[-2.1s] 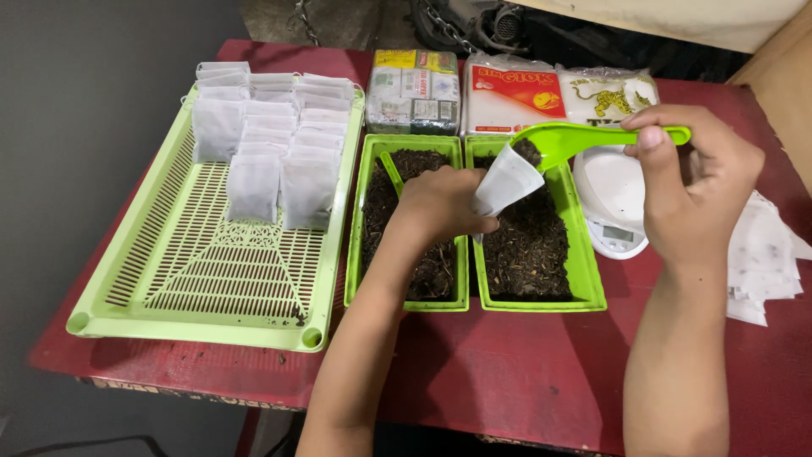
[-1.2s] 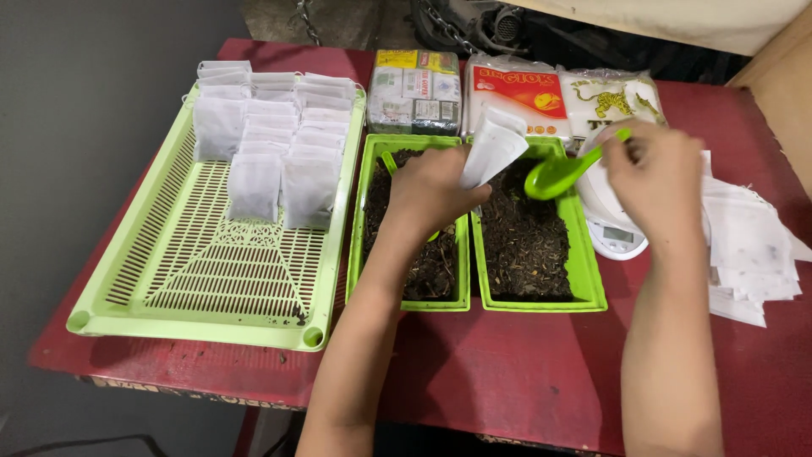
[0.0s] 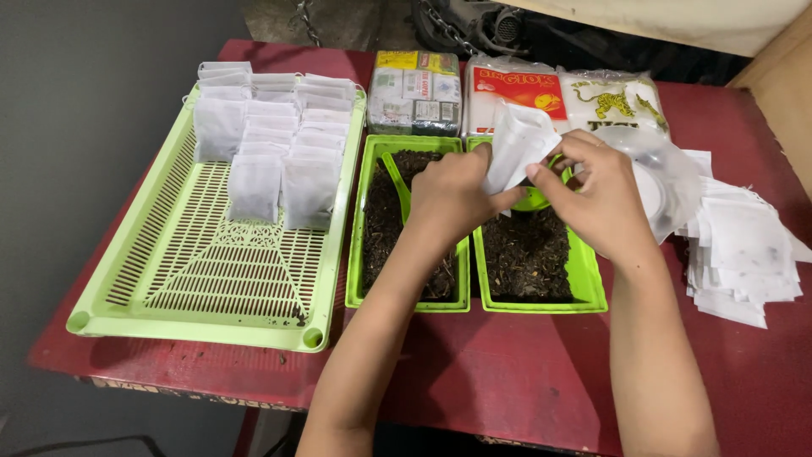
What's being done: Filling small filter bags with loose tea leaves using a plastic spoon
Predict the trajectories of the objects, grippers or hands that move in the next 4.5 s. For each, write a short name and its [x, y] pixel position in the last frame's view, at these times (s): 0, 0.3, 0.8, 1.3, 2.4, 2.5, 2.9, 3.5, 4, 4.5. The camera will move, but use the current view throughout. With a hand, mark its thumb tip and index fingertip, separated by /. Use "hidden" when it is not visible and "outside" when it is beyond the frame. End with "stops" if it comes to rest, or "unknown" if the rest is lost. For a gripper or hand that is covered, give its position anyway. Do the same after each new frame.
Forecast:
white drawstring filter bag: [519, 147] [532, 140] [538, 138] [545, 129] [555, 137] [555, 142] [550, 153] [550, 154] [541, 151] [537, 144]
left hand: [517, 196]/[486, 165] [524, 207]/[504, 142] [528, 178]/[519, 157] [524, 177]/[509, 165] [520, 180]/[522, 162] [526, 178]/[518, 172] [527, 170]/[509, 172] [527, 202]/[516, 194] [526, 188]/[517, 151] [523, 172]/[496, 177]
right hand: [538, 166]/[536, 161] [566, 147]/[572, 141] [548, 172]/[548, 154] [537, 180]/[537, 164] [543, 170]/[550, 171] [542, 171]/[546, 172] [533, 176]/[535, 171] [532, 172]/[531, 158] [532, 172]/[532, 160] [547, 168]/[541, 155]

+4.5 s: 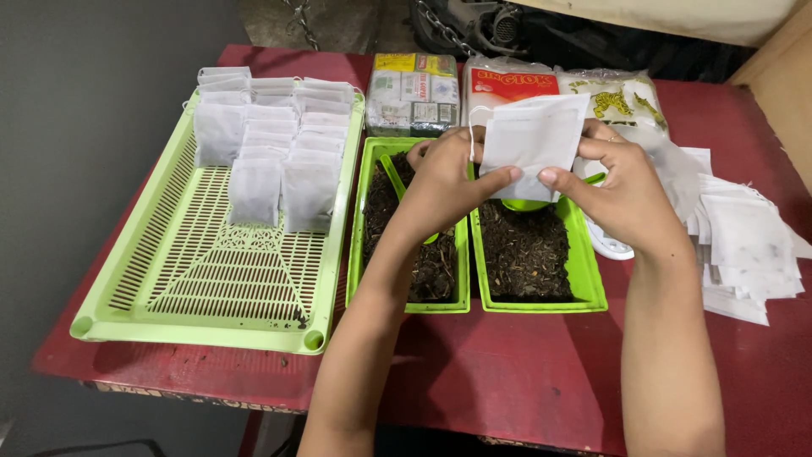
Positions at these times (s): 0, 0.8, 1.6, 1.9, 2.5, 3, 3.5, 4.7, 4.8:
white drawstring filter bag: [533, 145] [529, 182] [521, 184] [525, 174] [516, 157] [563, 134] [663, 125] [644, 138] [644, 138]
left hand: [519, 172]/[493, 178] [524, 177]/[513, 169] [525, 167]/[512, 156] [516, 157]/[508, 146] [490, 149]/[480, 151] [532, 126]/[524, 130] [632, 107]/[624, 118] [610, 99]/[593, 112] [607, 101]/[592, 113]
right hand: [542, 169]/[537, 156] [541, 169]/[533, 149] [543, 164]/[533, 158] [542, 163]/[548, 177] [551, 146]/[558, 150] [601, 122]/[606, 124] [704, 120]/[705, 120] [708, 156]/[706, 144] [709, 158]/[706, 147]

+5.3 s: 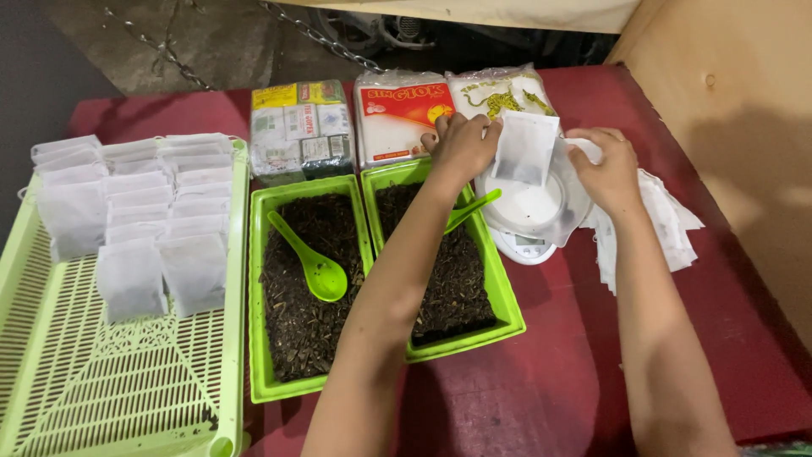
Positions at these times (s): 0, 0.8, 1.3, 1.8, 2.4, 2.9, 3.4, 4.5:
white drawstring filter bag: [525, 149] [533, 146] [535, 137] [393, 125] [131, 202] [44, 233] [62, 235] [80, 228]
left hand: [496, 120]/[487, 123] [514, 137]/[506, 131] [507, 128]/[503, 129] [351, 116]/[354, 120] [72, 210]/[82, 203] outside outside [202, 162]/[211, 162]
right hand: [571, 147]/[568, 131] [560, 143]/[565, 132] [567, 129]/[578, 123] [430, 110]/[442, 102] [155, 186]/[161, 177] [59, 230]/[66, 224] [69, 224]/[75, 220] [232, 180]/[219, 172]

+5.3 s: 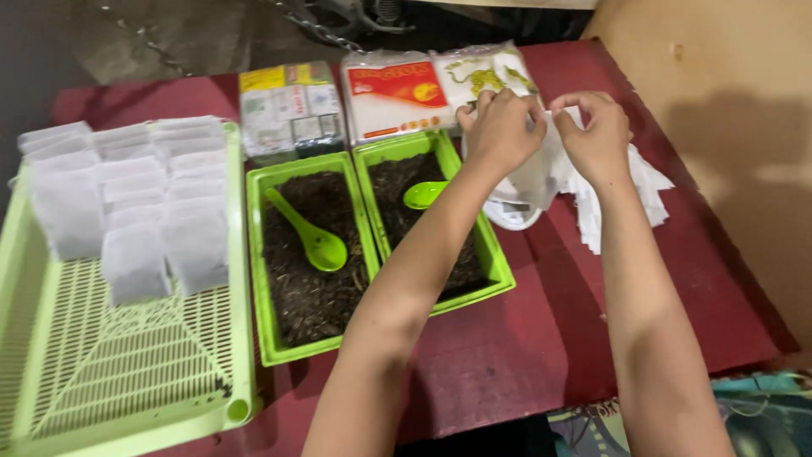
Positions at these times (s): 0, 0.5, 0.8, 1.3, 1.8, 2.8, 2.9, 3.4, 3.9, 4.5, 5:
white drawstring filter bag: hidden [602, 188] [600, 188] [597, 147] [436, 107] [351, 199] [347, 197] [352, 202] [347, 215] [348, 217] [341, 198]
left hand: [540, 120]/[537, 128] [576, 160]/[576, 149] [574, 157]/[572, 149] [582, 119]/[580, 121] [404, 91]/[409, 78] [332, 203]/[296, 158] [332, 201]/[288, 163] [328, 187]/[319, 187] [333, 189]/[331, 191] [338, 195]/[337, 201] [304, 183]/[305, 182]
right hand: [558, 112]/[555, 106] [600, 160]/[590, 145] [596, 161]/[588, 152] [598, 121]/[594, 113] [452, 101]/[451, 89] [353, 188]/[361, 174] [350, 189]/[360, 174] [344, 199]/[354, 183] [348, 186]/[345, 171] [348, 184]/[349, 178] [374, 157]/[373, 155]

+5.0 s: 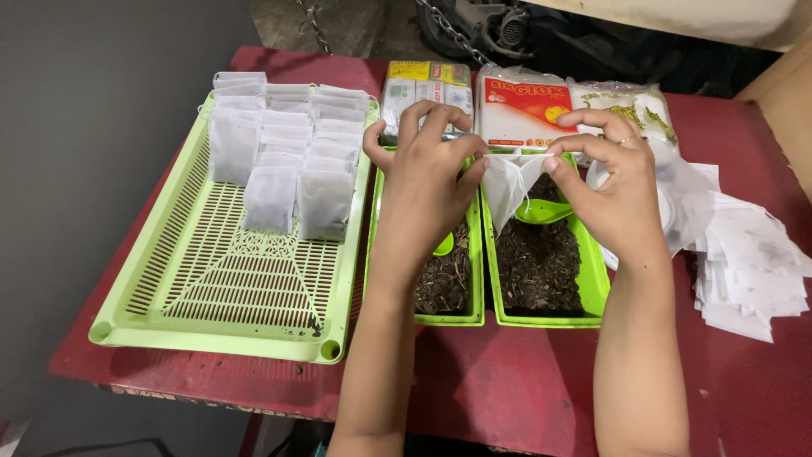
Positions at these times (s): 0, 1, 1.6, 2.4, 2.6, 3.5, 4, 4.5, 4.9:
green plastic spoon: [553, 211] [553, 211] [553, 211] [553, 211] [553, 211] [560, 206] [557, 179] [558, 187] [557, 207]
left hand: [484, 163]/[483, 163] [539, 229]/[524, 177] [525, 207]/[512, 175] [497, 244]/[480, 206] [511, 250]/[506, 175] [468, 217]/[465, 193] [483, 220]/[471, 197] stops
right hand: [548, 156]/[548, 155] [548, 174]/[541, 163] [537, 179]/[539, 170] [533, 182]/[537, 173] [530, 179]/[535, 172] [596, 196]/[591, 194] [582, 170]/[579, 163] [576, 182]/[580, 180] [582, 188]/[582, 192]

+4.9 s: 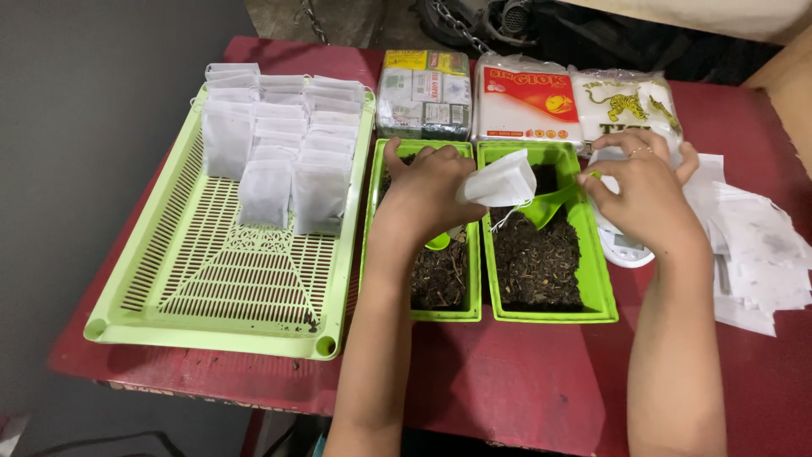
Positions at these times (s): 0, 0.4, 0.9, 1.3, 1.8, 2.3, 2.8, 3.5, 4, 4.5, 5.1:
green plastic spoon: [557, 199] [583, 183] [607, 167] [594, 158] [593, 142] [574, 171] [554, 190] [559, 200] [555, 210] [552, 197] [553, 185]
left hand: [481, 212]/[468, 192] [487, 214]/[472, 185] [483, 219]/[468, 198] [507, 227]/[484, 210] [503, 222]/[493, 190] [485, 215]/[475, 192] [489, 220]/[478, 198] [489, 219]/[476, 202] [491, 219]/[479, 198] stops
right hand: [582, 181]/[581, 184] [620, 155]/[622, 165] [689, 132]/[680, 150] [675, 149]/[656, 147] [687, 168]/[674, 140] [591, 156]/[600, 158] [568, 175]/[569, 180] [572, 194]/[571, 189] [570, 202]/[573, 197] [575, 185]/[578, 187] [572, 170]/[577, 172]

